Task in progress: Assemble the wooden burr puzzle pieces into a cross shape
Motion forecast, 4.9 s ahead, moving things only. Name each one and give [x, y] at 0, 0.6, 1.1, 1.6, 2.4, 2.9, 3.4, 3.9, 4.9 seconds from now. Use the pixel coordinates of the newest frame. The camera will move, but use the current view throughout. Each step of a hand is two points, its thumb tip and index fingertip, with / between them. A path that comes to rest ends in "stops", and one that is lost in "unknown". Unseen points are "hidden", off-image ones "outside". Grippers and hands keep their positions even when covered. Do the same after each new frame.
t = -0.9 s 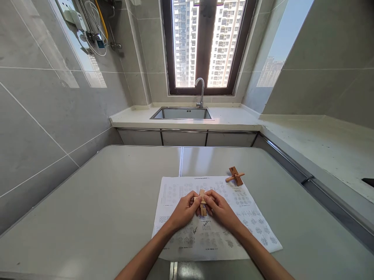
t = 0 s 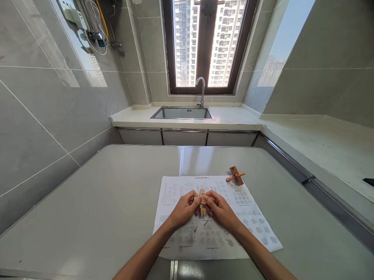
partly assembled wooden burr puzzle: [202, 202] [202, 203] [204, 202] [201, 196] [204, 204] [196, 191] [195, 190] [194, 190] [197, 191]
single wooden puzzle stick: hidden hidden hidden hidden hidden hidden [203, 200] [208, 195] [209, 194]
left hand: [203, 197]/[200, 206] [203, 197]/[200, 205] [213, 218]/[209, 192] [209, 209]/[205, 191] [215, 219]/[210, 196] [204, 200]/[197, 184] [202, 197]/[195, 182] [204, 198]/[195, 183] [203, 201]/[196, 182]
right hand: [205, 196]/[204, 204] [204, 197]/[203, 204] [208, 191]/[202, 200] [210, 190]/[208, 200] [206, 196]/[200, 204] [210, 190]/[210, 194] [202, 205]/[201, 189] [211, 191]/[207, 192] [212, 188]/[205, 192]

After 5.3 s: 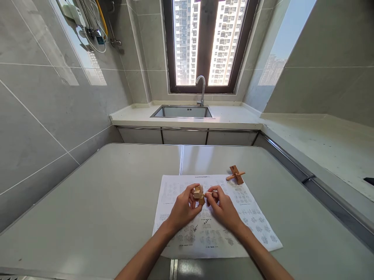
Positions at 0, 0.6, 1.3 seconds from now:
left hand: [201, 204]/[201, 187] [203, 205]/[203, 190] [209, 212]/[205, 190]

